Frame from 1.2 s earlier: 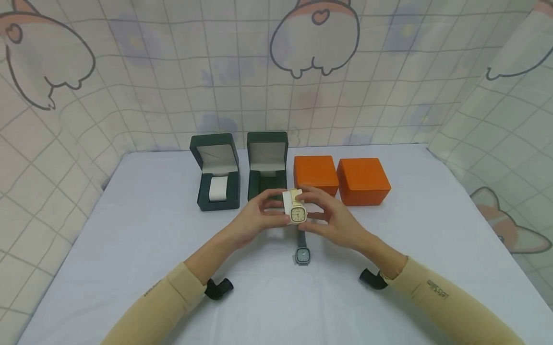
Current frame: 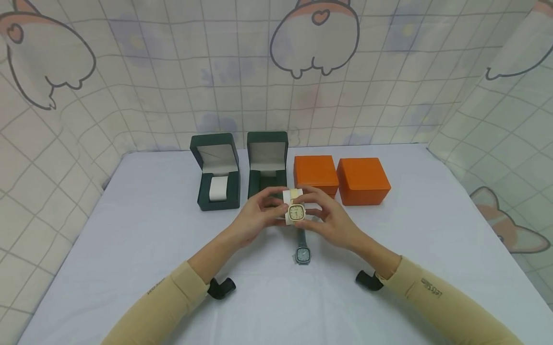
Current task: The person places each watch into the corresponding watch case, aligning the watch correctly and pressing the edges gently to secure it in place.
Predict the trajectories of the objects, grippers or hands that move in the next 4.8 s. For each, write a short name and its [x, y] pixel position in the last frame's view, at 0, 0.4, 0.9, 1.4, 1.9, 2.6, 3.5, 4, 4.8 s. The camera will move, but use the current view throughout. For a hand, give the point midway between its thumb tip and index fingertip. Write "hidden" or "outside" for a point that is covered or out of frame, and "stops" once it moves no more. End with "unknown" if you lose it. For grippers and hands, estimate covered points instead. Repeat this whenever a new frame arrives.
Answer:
cream wristwatch: [296, 212] [297, 212] [297, 210] [296, 209] [296, 207] [291, 206] [289, 204] [281, 199] [269, 186]
white watch pillow: [293, 206] [293, 208] [294, 208] [295, 208] [294, 207] [290, 207] [288, 205] [279, 200] [269, 187]
left hand: [287, 198] [287, 199] [288, 200] [288, 201] [288, 203] [286, 205] [283, 203] [276, 197] [266, 184]

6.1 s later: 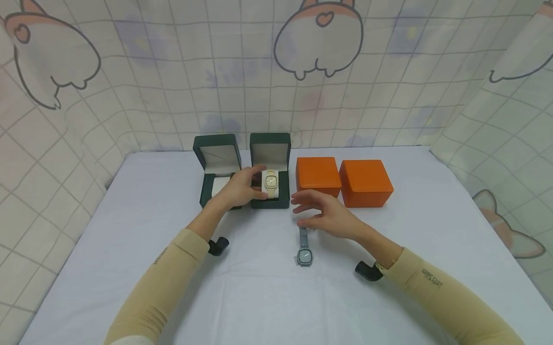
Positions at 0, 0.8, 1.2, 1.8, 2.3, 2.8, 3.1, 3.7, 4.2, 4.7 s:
left hand: [267, 182] [266, 184] [266, 185] [266, 181] [258, 167] [259, 148] [263, 143] [264, 140] stops
right hand: [293, 209] [288, 201] [290, 192] [292, 171] [294, 152] [292, 140] [290, 138] [281, 134] [278, 138] [278, 140]

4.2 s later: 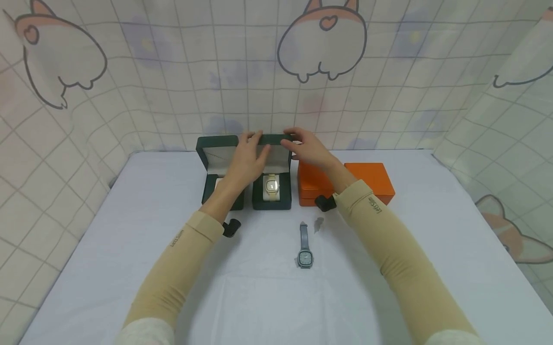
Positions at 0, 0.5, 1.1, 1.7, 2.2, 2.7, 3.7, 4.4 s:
left hand: [266, 140] [265, 138] [267, 144] [266, 150] [267, 154] [268, 158] [269, 165] [269, 168]
right hand: [281, 140] [281, 142] [281, 146] [279, 150] [278, 154] [278, 158] [278, 165] [278, 168]

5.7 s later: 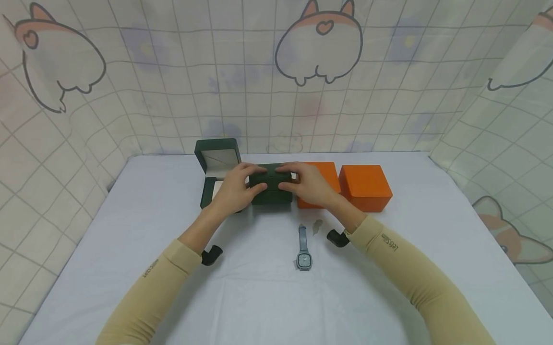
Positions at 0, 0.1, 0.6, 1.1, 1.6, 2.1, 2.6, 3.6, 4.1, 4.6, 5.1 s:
left hand: [267, 179] [267, 179] [266, 184] [265, 191] [265, 192] [262, 193] [257, 193] [235, 187] [229, 188] stops
right hand: [277, 179] [277, 179] [277, 184] [276, 190] [276, 191] [281, 191] [289, 197] [309, 217] [311, 222] [309, 228] [307, 232]

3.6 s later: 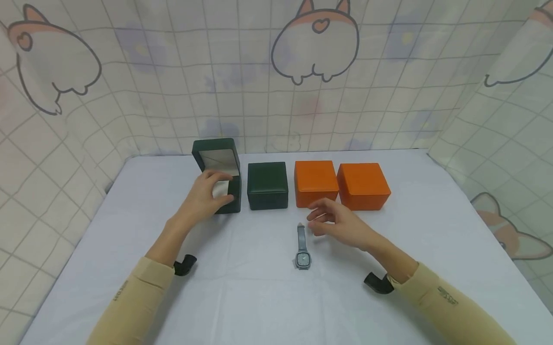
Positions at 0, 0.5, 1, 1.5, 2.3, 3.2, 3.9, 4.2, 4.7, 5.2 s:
blue-gray wristwatch: [302, 259] [302, 259] [302, 259] [302, 259] [303, 260] [302, 253] [304, 247] [305, 243] [306, 238] [306, 236]
left hand: [233, 187] [227, 188] [225, 188] [224, 189] [223, 189] [222, 187] [219, 182] [220, 182] [221, 182] [226, 184]
right hand: [307, 216] [309, 222] [307, 228] [305, 231] [301, 237] [299, 234] [300, 228] [301, 226] [303, 222] [303, 220]

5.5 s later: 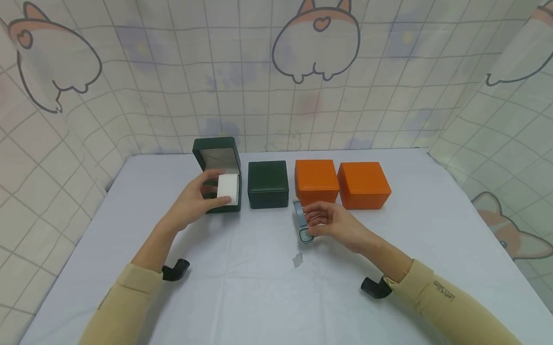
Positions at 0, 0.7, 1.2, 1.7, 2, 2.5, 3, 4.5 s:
white watch pillow: [228, 189] [241, 198] [251, 208] [258, 213] [264, 217] [271, 219] [275, 219] [282, 216]
left hand: [229, 185] [241, 193] [252, 202] [258, 208] [264, 211] [271, 212] [275, 212] [278, 213]
right hand: [303, 218] [301, 218] [299, 215] [298, 213] [298, 212] [296, 212] stops

